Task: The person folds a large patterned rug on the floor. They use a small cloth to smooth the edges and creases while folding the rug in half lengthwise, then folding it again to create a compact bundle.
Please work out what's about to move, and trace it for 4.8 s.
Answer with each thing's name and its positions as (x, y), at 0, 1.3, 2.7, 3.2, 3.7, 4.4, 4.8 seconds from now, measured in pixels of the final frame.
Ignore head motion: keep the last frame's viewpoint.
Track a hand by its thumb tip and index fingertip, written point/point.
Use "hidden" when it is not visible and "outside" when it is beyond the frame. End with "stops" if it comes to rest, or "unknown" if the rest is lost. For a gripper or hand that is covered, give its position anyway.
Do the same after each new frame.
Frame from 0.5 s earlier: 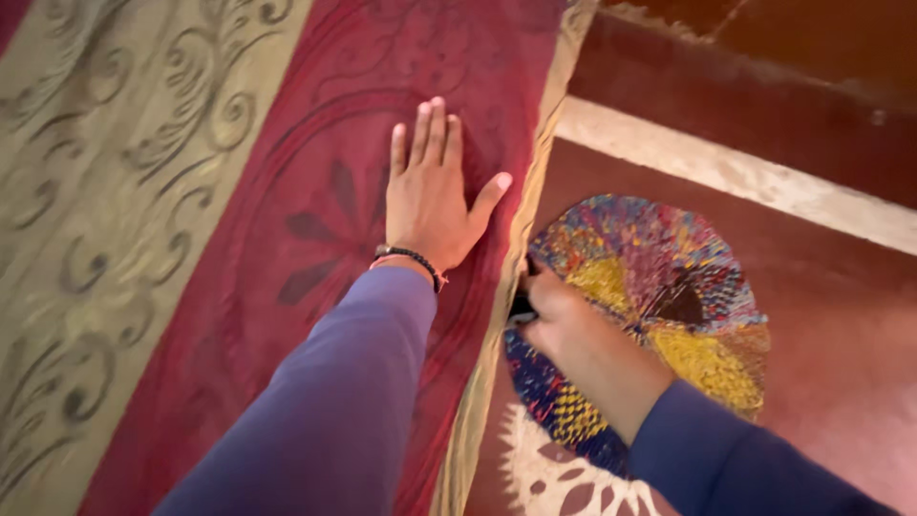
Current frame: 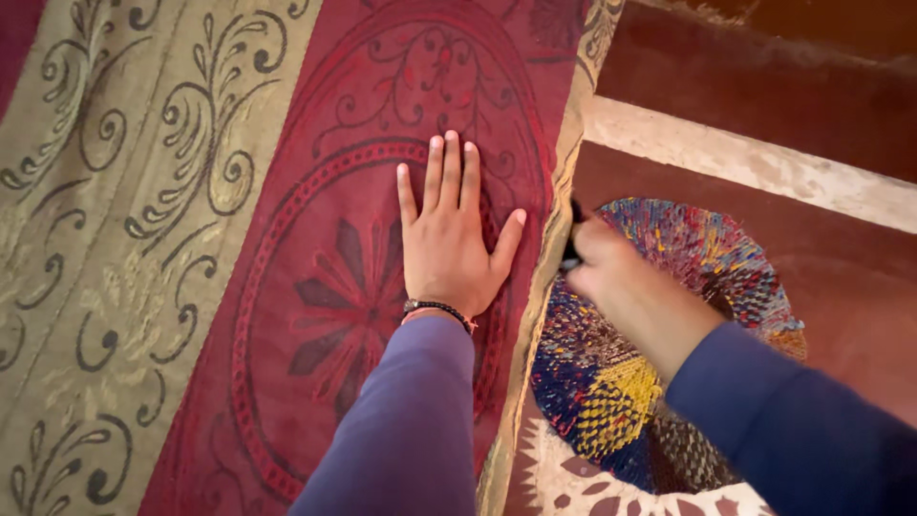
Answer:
black and grey striped cloth: (572, 247) (562, 246) (574, 195) (577, 226) (575, 201) (574, 192) (577, 187)
right hand: (560, 209)/(545, 192) (551, 209)/(535, 205) (559, 164)/(537, 161) (567, 189)/(548, 186) (569, 168)/(542, 169) (561, 159)/(532, 165) (572, 156)/(542, 163)

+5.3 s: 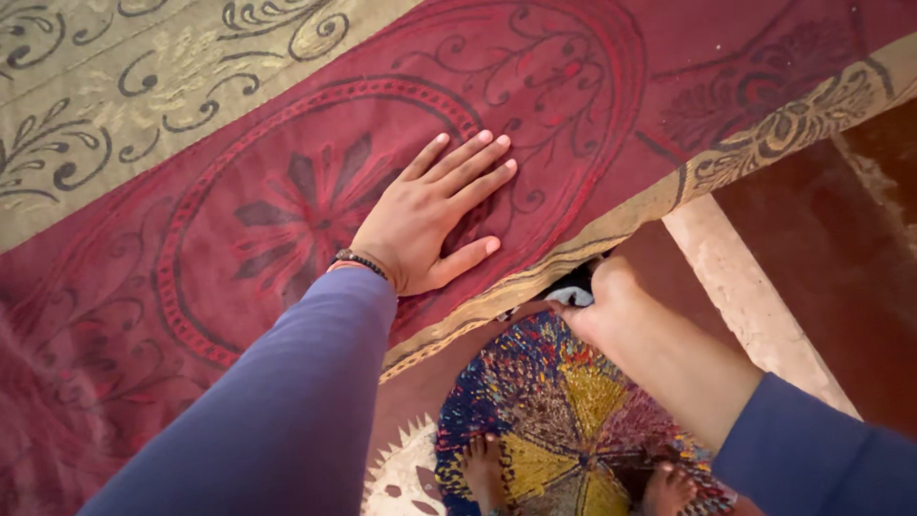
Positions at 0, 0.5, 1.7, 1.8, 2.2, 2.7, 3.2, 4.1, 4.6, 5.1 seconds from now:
black and grey striped cloth: (573, 287) (596, 263) (604, 267) (614, 266) (651, 263) (629, 295) (617, 287) (662, 234) (633, 282) (700, 186)
left hand: (496, 244)/(516, 160) (504, 244)/(526, 163) (497, 247)/(517, 170) (500, 239)/(512, 161) (484, 211)/(472, 206) (607, 311)/(612, 318) (559, 280)/(561, 276) (607, 281)/(617, 281) (597, 274)/(602, 271) (599, 265)/(606, 264)
right hand: (594, 250)/(569, 238) (624, 228)/(601, 220) (617, 245)/(643, 229) (620, 247)/(655, 235) (637, 263)/(641, 265) (622, 288)/(611, 308) (626, 284)/(618, 281) (658, 225)/(695, 231) (623, 281)/(650, 284) (721, 168)/(752, 186)

